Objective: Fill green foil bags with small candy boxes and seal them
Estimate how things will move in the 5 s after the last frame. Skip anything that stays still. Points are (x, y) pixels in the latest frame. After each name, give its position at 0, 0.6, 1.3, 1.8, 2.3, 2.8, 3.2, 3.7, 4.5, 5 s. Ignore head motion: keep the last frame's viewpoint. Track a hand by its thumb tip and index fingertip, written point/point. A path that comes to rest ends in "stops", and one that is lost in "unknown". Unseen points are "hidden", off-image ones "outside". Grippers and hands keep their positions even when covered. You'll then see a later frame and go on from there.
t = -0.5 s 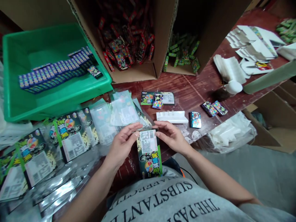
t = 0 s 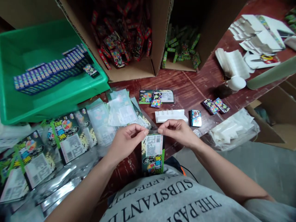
green and black foil bag: (153, 154) (161, 148) (159, 153) (154, 162) (122, 169) (144, 165) (132, 167) (126, 172) (128, 167) (135, 163)
blue candy box: hidden hidden hidden hidden hidden (146, 124) (148, 119) (122, 147) (122, 129) (126, 123)
left hand: (149, 132)/(148, 133) (161, 127)/(162, 127) (155, 135)/(157, 135) (152, 142)/(152, 139) (127, 159)/(125, 141) (129, 171)/(123, 155) (119, 154)/(114, 143) (116, 154)/(110, 138) (124, 137)/(126, 128) (128, 142)/(127, 134)
right hand: (159, 131)/(160, 132) (168, 109)/(166, 111) (168, 133)/(158, 117) (158, 138)/(152, 121) (169, 147)/(180, 119) (147, 145)/(156, 119) (149, 126)/(143, 102) (126, 171)/(124, 108) (133, 126)/(131, 99) (134, 128)/(132, 114)

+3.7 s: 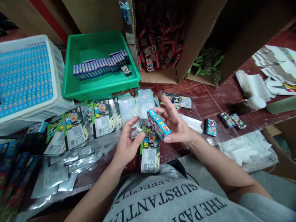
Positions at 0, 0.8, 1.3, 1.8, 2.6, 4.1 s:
green and black foil bag: (150, 150) (151, 147) (153, 150) (155, 150) (153, 152) (155, 154)
blue candy box: (159, 123) (153, 114) (153, 112) (155, 123) (148, 134) hidden
left hand: (146, 133)/(141, 120) (152, 122)/(154, 116) (149, 130)/(148, 124) (150, 136)/(145, 122) (147, 140)/(141, 128) (151, 140)/(150, 138)
right hand: (159, 142)/(164, 96) (163, 114)/(167, 92) (159, 119)/(159, 107) (164, 125)/(151, 111) (156, 138)/(148, 117) (167, 133)/(164, 125)

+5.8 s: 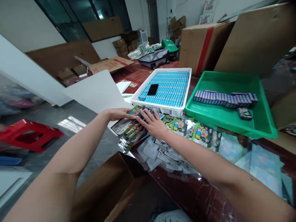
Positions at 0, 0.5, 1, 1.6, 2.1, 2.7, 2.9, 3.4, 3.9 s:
stack of five filled bags: (135, 131) (156, 169) (203, 193) (204, 196) (113, 112) (120, 118) (118, 117) (120, 113) (120, 113)
stack of filled bags: (123, 125) (123, 125) (123, 125) (123, 125) (123, 125) (123, 125) (123, 125) (130, 138) (126, 141)
right hand: (147, 129)/(137, 118) (182, 171)/(162, 135) outside/(219, 171) (223, 216)/(202, 175) (120, 116)/(110, 103) (122, 117)/(115, 111) (119, 120)/(112, 108) (142, 145)/(126, 130) (136, 141)/(124, 134)

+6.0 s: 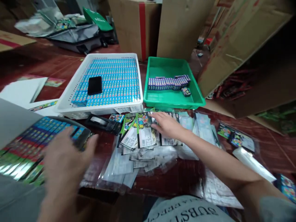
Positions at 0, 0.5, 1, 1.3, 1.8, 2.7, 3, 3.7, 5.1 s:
green and black foil bag: (146, 129) (148, 129) (201, 158) (201, 155) (203, 154) (195, 153) (212, 170) (200, 162) (204, 174)
blue candy box: (288, 187) (288, 187) (288, 187) (288, 187) (288, 187) (288, 187) (288, 187) (287, 179) (230, 166)
left hand: (101, 136)/(77, 125) (154, 130)/(136, 115) (207, 147)/(199, 141) (210, 152)/(199, 143) (225, 164)/(211, 154) (214, 165)/(202, 160) (224, 178)/(213, 166) unknown
right hand: (152, 125)/(150, 116) (146, 115)/(150, 115) (214, 147)/(207, 140) (222, 150)/(213, 145) (233, 152)/(224, 148) (223, 168)/(218, 158) (241, 163)/(236, 150) outside (239, 185)/(235, 158)

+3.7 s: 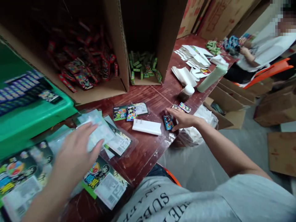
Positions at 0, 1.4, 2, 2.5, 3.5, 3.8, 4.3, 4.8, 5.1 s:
green and black foil bag: (103, 182) (99, 204) (105, 196) (109, 195) (112, 194) (109, 200) (113, 198) (117, 188) (117, 186)
blue candy box: (168, 121) (126, 159) (135, 169) (139, 174) (137, 171) (136, 176) (137, 178) hidden hidden
purple candy box: (131, 113) hidden hidden hidden (151, 160) (150, 162) (147, 164) (144, 165) (143, 165)
right hand: (173, 130)/(166, 109) (130, 177)/(117, 155) (140, 181)/(124, 165) (142, 188)/(128, 169) (155, 174)/(139, 154) (147, 183)/(128, 167) (142, 191)/(126, 168) (152, 175)/(139, 162) (151, 175)/(137, 162)

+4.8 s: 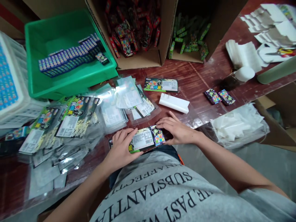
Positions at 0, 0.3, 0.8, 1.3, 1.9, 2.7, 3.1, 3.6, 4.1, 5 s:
green and black foil bag: (134, 140) (135, 138) (138, 135) (138, 122) (137, 123) (136, 126) stops
handful of red candy boxes: hidden hidden hidden hidden (118, 45) (133, 71) stops
handful of green candy boxes: hidden hidden hidden hidden (180, 42) (177, 67) stops
red candy box: hidden hidden hidden hidden hidden hidden (173, 119) (176, 122) (178, 124) (178, 126)
green candy box: hidden hidden hidden hidden hidden (182, 76) (185, 78) (200, 117) (195, 119) (189, 125)
left hand: (140, 149)/(138, 130) (141, 147)/(139, 128) (143, 142)/(142, 121) (135, 126)/(138, 109) (132, 41)/(120, 23) (129, 57)/(127, 61) (176, 125)/(173, 110) (178, 127)/(183, 111) (173, 130)/(178, 111) (175, 135)/(180, 108)
right hand: (165, 144)/(156, 129) (163, 144)/(154, 128) (165, 139)/(158, 120) (162, 122)/(161, 101) (171, 49)/(176, 27) (187, 76)/(187, 64) (186, 84)/(186, 71) (197, 116)/(204, 113) (195, 124)/(190, 113) (184, 135)/(178, 114)

